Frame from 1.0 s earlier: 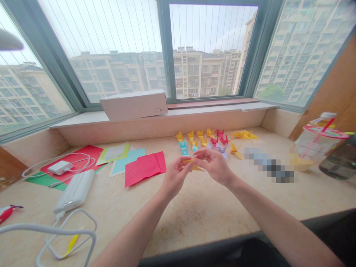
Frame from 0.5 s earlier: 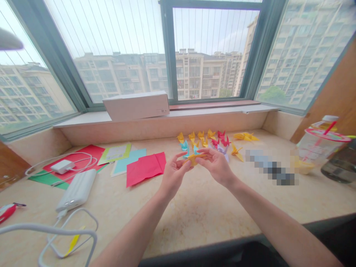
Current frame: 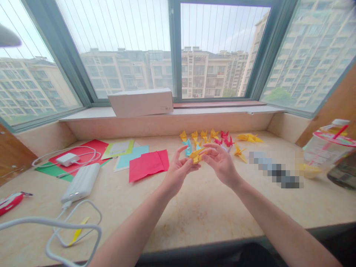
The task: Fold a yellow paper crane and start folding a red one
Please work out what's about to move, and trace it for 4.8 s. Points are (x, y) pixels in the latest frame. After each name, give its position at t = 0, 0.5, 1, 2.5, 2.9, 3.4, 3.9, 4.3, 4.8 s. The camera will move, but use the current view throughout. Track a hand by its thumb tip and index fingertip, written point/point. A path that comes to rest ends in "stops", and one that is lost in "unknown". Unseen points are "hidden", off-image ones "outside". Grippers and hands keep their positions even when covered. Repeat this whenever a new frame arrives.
left hand: (194, 159)/(190, 148) (201, 168)/(198, 151) (201, 168)/(202, 154) (198, 165)/(201, 154) (197, 166)/(200, 154) (195, 165)/(199, 154) (197, 166)/(199, 155) (194, 162)/(198, 157) (195, 164)/(198, 153)
right hand: (203, 157)/(203, 147) (200, 158)/(200, 156) (200, 159)/(198, 157) (199, 161)/(197, 159) (199, 161)/(198, 157) (199, 161)/(199, 160) (200, 161)/(199, 161) (199, 165)/(192, 160) (199, 164)/(199, 163)

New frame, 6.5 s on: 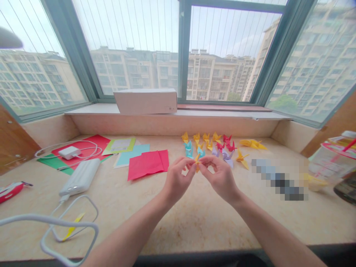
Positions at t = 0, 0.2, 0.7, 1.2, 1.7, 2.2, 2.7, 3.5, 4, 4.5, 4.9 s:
yellow paper crane: (197, 163) (197, 164) (197, 165) (198, 168) (198, 168) (199, 170) (197, 171) (196, 170) (197, 172) (198, 170) (195, 167)

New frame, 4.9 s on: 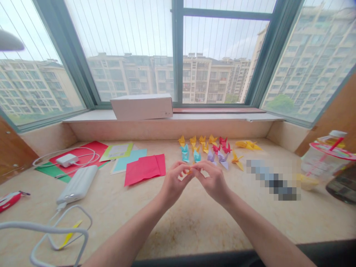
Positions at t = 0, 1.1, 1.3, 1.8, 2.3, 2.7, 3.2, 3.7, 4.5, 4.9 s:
left hand: (194, 173)/(193, 173) (192, 173)/(194, 170) (190, 170)/(193, 172) (189, 170)/(190, 174) (189, 171)/(190, 174) (190, 172)/(190, 176) (190, 173)/(190, 177) (190, 173)/(191, 177) (192, 173)/(191, 161) (191, 170)/(190, 165)
right hand: (194, 171)/(192, 171) (194, 168)/(192, 169) (194, 167)/(193, 168) (192, 170)/(189, 171) (192, 170)/(190, 170) (193, 169)/(191, 171) (193, 169)/(192, 171) (194, 168)/(192, 171) (197, 161)/(195, 164) (193, 165)/(193, 164)

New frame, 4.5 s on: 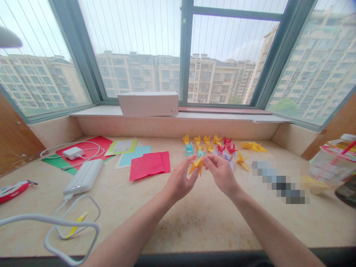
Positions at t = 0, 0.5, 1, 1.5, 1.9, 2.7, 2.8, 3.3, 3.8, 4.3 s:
left hand: (198, 170)/(198, 158) (197, 166)/(196, 162) (196, 167)/(195, 165) (194, 166)/(197, 166) (194, 166)/(196, 167) (196, 166)/(197, 168) (197, 167)/(197, 168) (196, 167)/(196, 168) (196, 166)/(196, 164) (196, 165)/(196, 163)
right hand: (204, 158)/(202, 161) (200, 161)/(199, 161) (199, 164)/(197, 163) (199, 164)/(196, 164) (200, 165)/(199, 167) (200, 163)/(198, 165) (200, 163)/(199, 165) (199, 166)/(197, 166) (199, 167)/(194, 165) (200, 165)/(197, 161)

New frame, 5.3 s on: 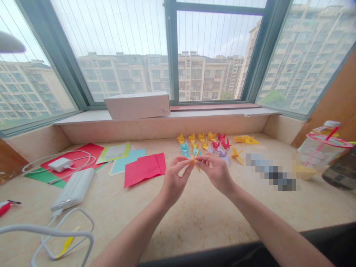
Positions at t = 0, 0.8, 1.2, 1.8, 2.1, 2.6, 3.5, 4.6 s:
yellow paper crane: (194, 162) (194, 166) (194, 167) (194, 168) (194, 168) (194, 171) stops

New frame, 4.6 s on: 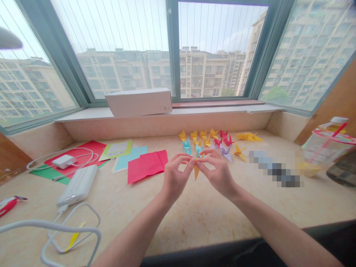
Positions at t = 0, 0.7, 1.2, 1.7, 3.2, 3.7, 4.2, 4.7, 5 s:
yellow paper crane: (196, 168) (196, 169) (197, 169) (195, 169) (191, 167) (195, 164) (194, 167) (198, 156) (194, 159)
left hand: (194, 161)/(194, 164) (194, 161)/(196, 163) (194, 162)/(195, 164) (191, 161)/(194, 163) (190, 157)/(190, 160) (192, 160)/(192, 159) (193, 161)/(193, 161) (192, 157)/(188, 155) (194, 159)/(192, 160)
right hand: (197, 163)/(195, 162) (197, 162)/(195, 160) (198, 162)/(197, 162) (196, 163)/(194, 161) (196, 161)/(194, 161) (199, 159)/(197, 160) (198, 161)/(197, 163) (204, 156)/(203, 157) (199, 163)/(197, 162)

